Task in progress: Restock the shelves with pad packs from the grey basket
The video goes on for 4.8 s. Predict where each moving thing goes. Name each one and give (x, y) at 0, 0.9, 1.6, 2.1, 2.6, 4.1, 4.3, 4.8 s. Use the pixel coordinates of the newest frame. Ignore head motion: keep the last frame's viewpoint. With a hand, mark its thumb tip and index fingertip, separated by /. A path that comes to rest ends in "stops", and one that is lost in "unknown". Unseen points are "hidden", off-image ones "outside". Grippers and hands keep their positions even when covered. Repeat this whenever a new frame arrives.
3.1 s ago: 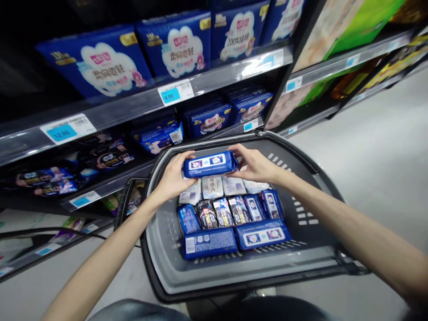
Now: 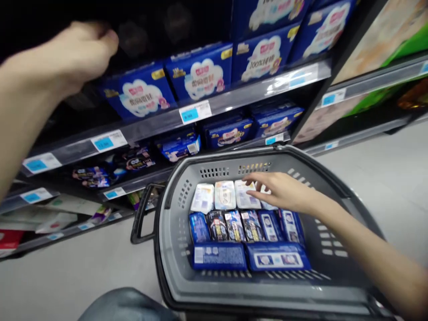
blue pad pack with cloud logo: (278, 259) (287, 271) (279, 239) (258, 215) (248, 215) (235, 185) (237, 190) (234, 192)
left hand: (113, 31)/(113, 33) (228, 237)/(226, 226) (224, 235)/(224, 224) (238, 223)/(241, 199) (235, 197)/(235, 192) (216, 172)/(221, 175) (221, 179)/(224, 179) (218, 173)/(220, 180)
right hand: (250, 192)/(244, 184) (255, 281)/(240, 247) (256, 252)/(243, 219) (249, 223)/(243, 196) (242, 198)/(245, 187) (249, 182)/(248, 176) (254, 178)/(245, 181) (253, 180)/(246, 180)

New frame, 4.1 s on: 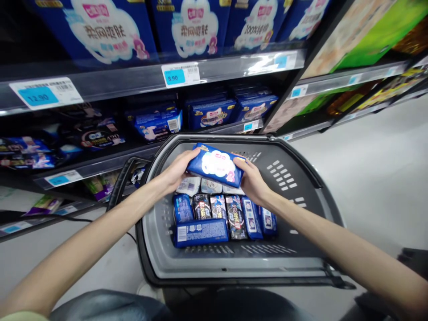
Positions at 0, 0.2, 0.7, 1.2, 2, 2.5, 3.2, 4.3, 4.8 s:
blue pad pack with cloud logo: (216, 166) (218, 171) (216, 172) (216, 173) (216, 173) (215, 173) (210, 165) (218, 153) (217, 154)
left hand: (201, 149)/(204, 155) (206, 156)/(208, 158) (204, 149)/(204, 158) (204, 150)/(204, 159) (204, 149)/(205, 159) (204, 150)/(203, 159) (191, 141)/(199, 151) (209, 160)/(209, 153) (209, 163)/(209, 153)
right hand: (234, 159)/(230, 155) (238, 155)/(227, 161) (237, 157)/(229, 159) (237, 157)/(229, 161) (237, 157)/(229, 161) (237, 157)/(230, 160) (221, 175)/(219, 170) (241, 151)/(224, 159) (240, 152)/(224, 161)

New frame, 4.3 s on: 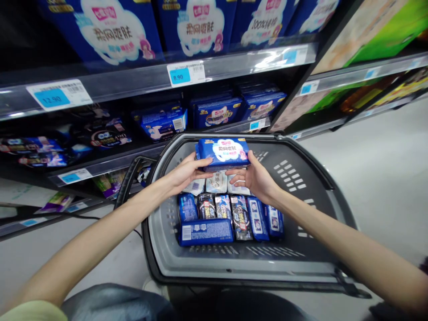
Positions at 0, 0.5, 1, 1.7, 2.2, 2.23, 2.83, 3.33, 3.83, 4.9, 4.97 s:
blue pad pack with cloud logo: (223, 152) (222, 153) (223, 156) (209, 157) (209, 155) (208, 155) (223, 168) (228, 173) outside outside outside
left hand: (214, 159)/(214, 152) (214, 162)/(213, 152) (211, 174)/(205, 138) (219, 185)/(221, 170) (219, 181)/(220, 169) (220, 181)/(220, 167) (211, 176)/(219, 152) (218, 192)/(224, 154) unknown
right hand: (247, 150)/(229, 159) (245, 151)/(229, 161) (234, 160)/(238, 167) (244, 160)/(232, 163) (246, 156)/(237, 164) (245, 156)/(236, 164) (230, 172)/(231, 162) (235, 183)/(227, 160) (254, 153)/(246, 136) (262, 168)/(249, 161) (259, 175)/(247, 168)

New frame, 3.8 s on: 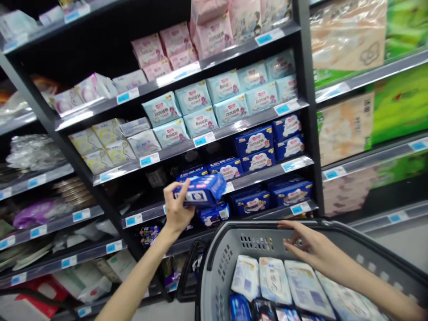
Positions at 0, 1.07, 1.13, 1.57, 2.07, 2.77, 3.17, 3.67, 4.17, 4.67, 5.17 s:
blue pad pack with cloud logo: (200, 190) (200, 155) (202, 154) (214, 148) (218, 148) stops
blue pad pack with cloud logo and barcode: outside outside outside outside outside outside (266, 292) (281, 271) (281, 266) (281, 264) (280, 271)
left hand: (191, 199)/(189, 179) (198, 162)/(193, 150) unknown
right hand: (286, 241)/(277, 225) (291, 255)/(282, 249) (289, 263)/(280, 255) unknown

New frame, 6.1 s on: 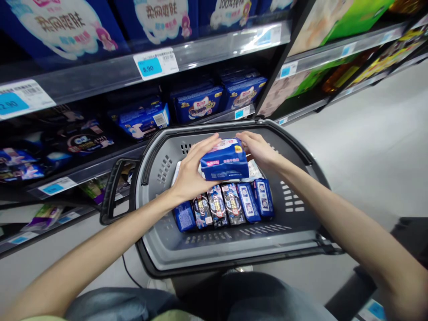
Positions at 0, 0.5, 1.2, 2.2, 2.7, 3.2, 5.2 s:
blue pad pack with cloud logo and barcode: (224, 160) (208, 142) (211, 140) (224, 148) (227, 168) (223, 158) outside
left hand: (233, 179)/(225, 142) (193, 135)/(200, 140) (184, 132)/(198, 140) (222, 175)/(230, 148) (223, 181)/(226, 156) (211, 181)/(220, 150) outside
right hand: (234, 133)/(238, 142) (234, 134)/(229, 145) (236, 131)/(232, 144) (228, 152)/(221, 141) (226, 181)/(220, 160) (229, 170)/(220, 144) unknown

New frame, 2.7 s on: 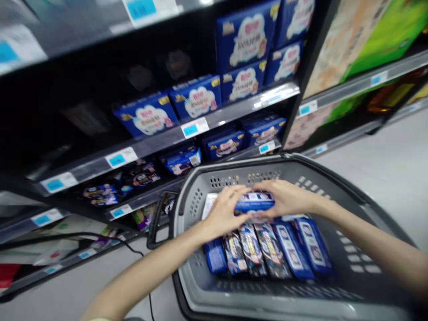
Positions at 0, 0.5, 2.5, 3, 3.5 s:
blue pad pack with cloud logo and barcode: (255, 202) (249, 192) (135, 81) (157, 89) hidden
left hand: (252, 215)/(253, 190) (240, 214)/(246, 185) (138, 84)/(128, 70) (223, 220)/(234, 203) (220, 210)/(227, 200)
right hand: (256, 215)/(248, 193) (258, 204)/(247, 178) unknown

